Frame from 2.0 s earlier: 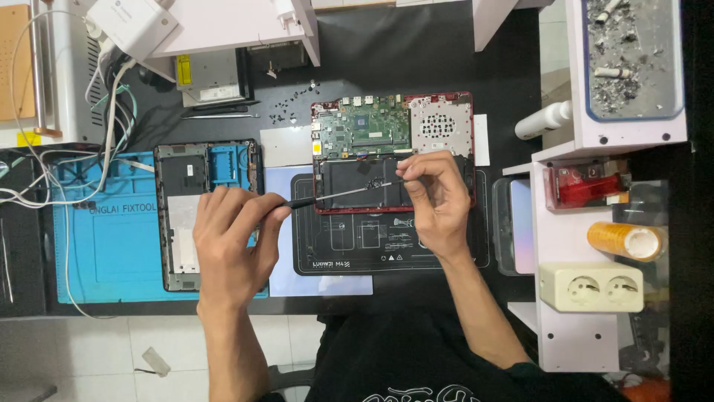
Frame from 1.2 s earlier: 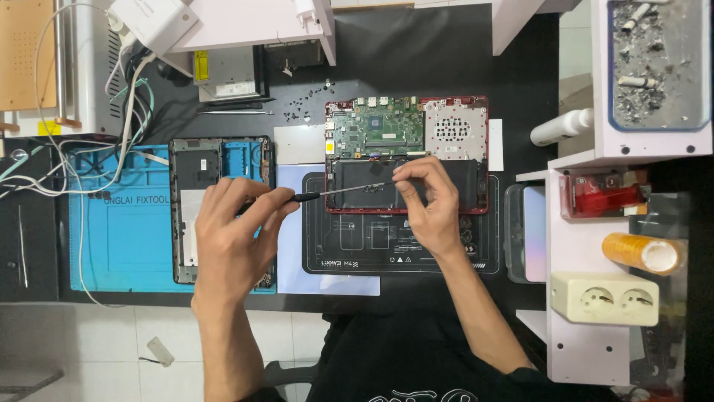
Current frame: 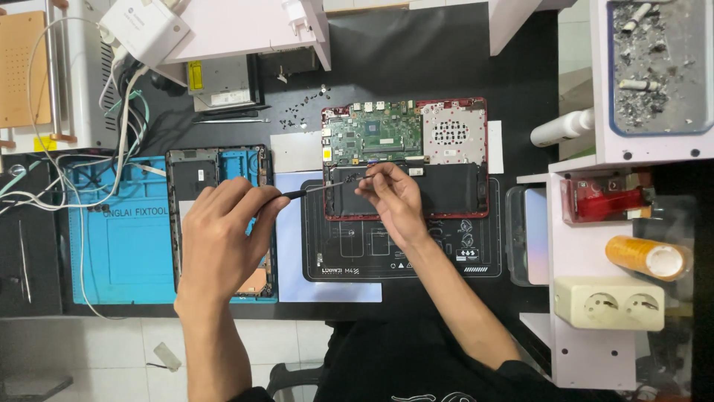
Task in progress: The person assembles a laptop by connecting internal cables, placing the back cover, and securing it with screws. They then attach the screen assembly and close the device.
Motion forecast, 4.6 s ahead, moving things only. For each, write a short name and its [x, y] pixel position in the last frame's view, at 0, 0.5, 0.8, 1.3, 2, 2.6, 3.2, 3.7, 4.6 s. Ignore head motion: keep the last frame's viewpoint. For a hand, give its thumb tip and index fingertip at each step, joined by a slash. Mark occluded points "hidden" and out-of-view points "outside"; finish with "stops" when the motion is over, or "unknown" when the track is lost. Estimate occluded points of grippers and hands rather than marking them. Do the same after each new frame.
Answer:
black-handled screwdriver: [308, 191] [313, 190] [314, 193] [302, 178] [312, 171] hidden hidden [325, 169] [325, 213]
left hand: [284, 199]/[271, 197] [290, 200]/[278, 196] [293, 203]/[280, 201] [291, 183]/[277, 189] [307, 179]/[300, 163] [310, 178]/[319, 158] [310, 176]/[317, 160] [314, 171]/[295, 159] [295, 213]/[291, 212]
right hand: [377, 176]/[370, 176] [384, 175]/[378, 174] [382, 175]/[375, 173] [341, 214]/[341, 187] [341, 213]/[341, 186] [340, 214]/[340, 185] [341, 215]/[342, 185] [342, 214]/[343, 186] [399, 210]/[397, 199]

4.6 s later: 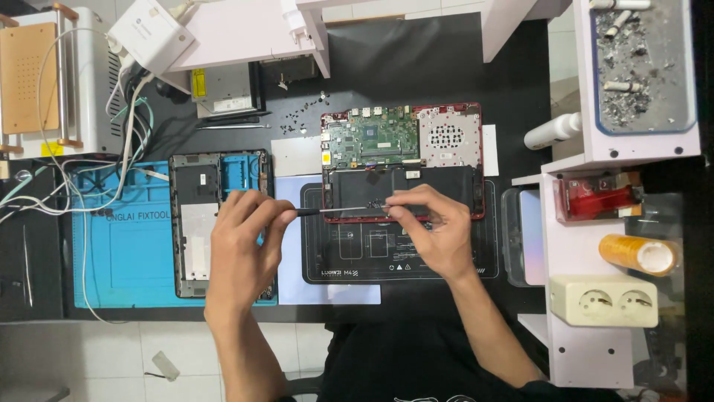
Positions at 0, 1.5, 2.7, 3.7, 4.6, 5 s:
black-handled screwdriver: [321, 211] [348, 226] [358, 235] [359, 237] [357, 230] [360, 229]
left hand: [292, 211]/[288, 209] [318, 224]/[311, 217] [325, 230]/[320, 239] [328, 231]/[316, 248] [335, 229]/[316, 245] [341, 228]/[323, 239]
right hand: [394, 210]/[392, 199] [412, 235]/[421, 215] [416, 233]/[429, 211] [419, 241]/[421, 218] [409, 224]/[409, 214] [409, 224]/[410, 216]

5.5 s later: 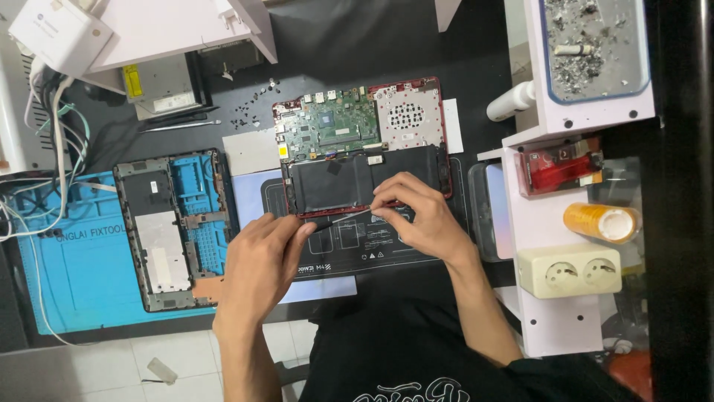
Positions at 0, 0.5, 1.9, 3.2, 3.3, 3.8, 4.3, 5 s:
black-handled screwdriver: [331, 222] [319, 214] hidden hidden hidden hidden hidden [264, 191]
left hand: [312, 227]/[296, 236] [301, 225]/[290, 220] [384, 158]/[375, 154] [468, 134]/[462, 131] [454, 121]/[447, 111] [466, 144]/[459, 143] [431, 137]/[427, 130] [259, 215]/[257, 219]
right hand: [377, 214]/[378, 207] [402, 190]/[402, 186] [425, 185]/[426, 171] [426, 186]/[429, 180] [426, 187]/[429, 181] [426, 189]/[427, 180] [427, 188]/[426, 178] [423, 195]/[417, 186]

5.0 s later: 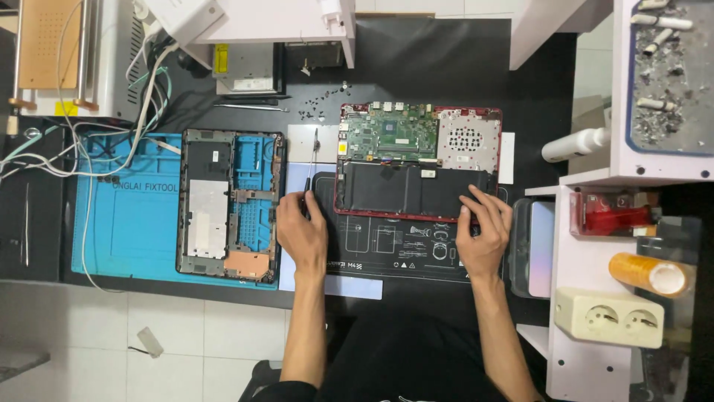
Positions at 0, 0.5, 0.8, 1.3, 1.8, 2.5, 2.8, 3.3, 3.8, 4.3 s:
black access panel with silver foil: [209, 199] [209, 199] [209, 199] [209, 199] [215, 203] [263, 170] [415, 89] [432, 58] [439, 46] [452, 55]
left hand: [307, 192]/[303, 196] [288, 209]/[276, 205] [278, 222]/[262, 220] [275, 224]/[261, 223] [220, 253]/[185, 256] [213, 222]/[185, 214] [351, 102]/[340, 74] [395, 59]/[383, 35] [397, 65]/[388, 36] [222, 277]/[181, 280]
right hand: [466, 209]/[462, 199] [434, 207]/[430, 198] [386, 209]/[379, 199] [322, 216]/[312, 209] [227, 176]/[213, 146] [315, 147]/[308, 115] [477, 93]/[496, 62] [491, 79]/[502, 55] [487, 72]/[498, 48] [263, 155]/[253, 129]

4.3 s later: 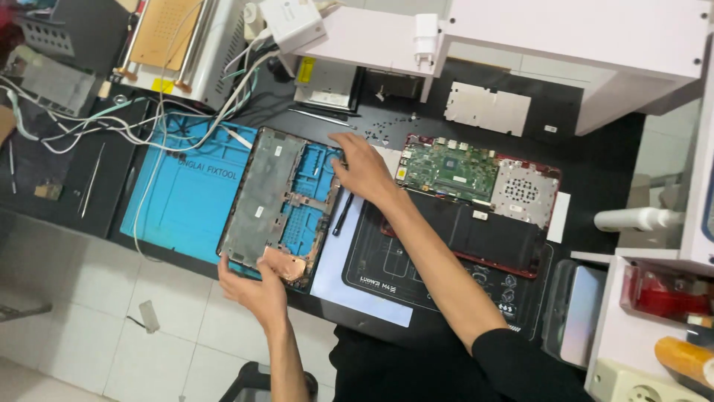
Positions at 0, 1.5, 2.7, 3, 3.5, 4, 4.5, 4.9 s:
black laptop back cover: [281, 207] [321, 166] [486, 223] [502, 210] [504, 200] [499, 198] stops
left hand: [264, 262]/[227, 255] [240, 238]/[219, 221] [405, 237]/[393, 199] [431, 223]/[415, 188] [442, 216]/[429, 181] [441, 222]/[425, 188] [442, 219]/[424, 188] [438, 215]/[422, 186]
right hand: [333, 160]/[331, 136] [432, 154]/[424, 127] [579, 294]/[615, 240] [591, 261]/[627, 214] [575, 259]/[600, 211] [565, 243]/[589, 213] [559, 239]/[590, 214] [562, 235]/[600, 207]

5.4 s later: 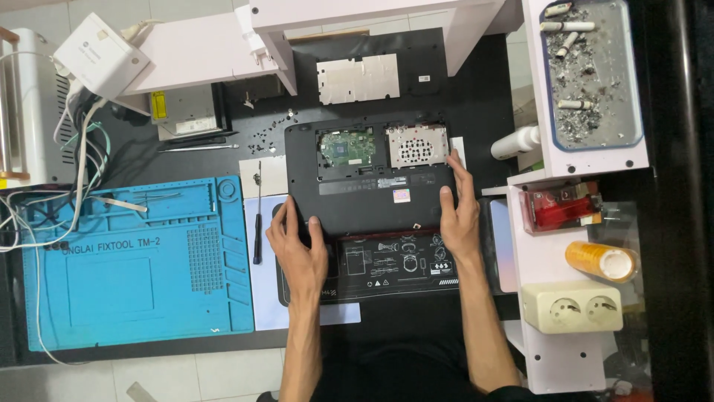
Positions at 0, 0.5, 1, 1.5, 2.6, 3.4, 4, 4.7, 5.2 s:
red laptop: [370, 180] [370, 180] [370, 180] [370, 180] [375, 176] [383, 187] [388, 199] [375, 174] [373, 177]
black laptop back cover: [369, 178] [369, 174] [373, 171] [374, 171] [376, 176] [380, 201] [381, 215] [375, 177] [372, 178]
left hand: [314, 221]/[289, 197] [318, 221]/[291, 197] [318, 218]/[294, 195] [316, 210]/[291, 192] [314, 168]/[287, 156] [268, 205]/[280, 188] [267, 227]/[261, 191] [295, 157]/[280, 142] [325, 161]/[284, 148]
right hand: [445, 189]/[451, 158] [447, 193]/[450, 160] [449, 189]/[460, 163] [444, 192]/[464, 164] [443, 149]/[465, 122] [497, 154]/[477, 155] [495, 185]/[480, 172] [448, 128]/[464, 109] [445, 133]/[447, 117]

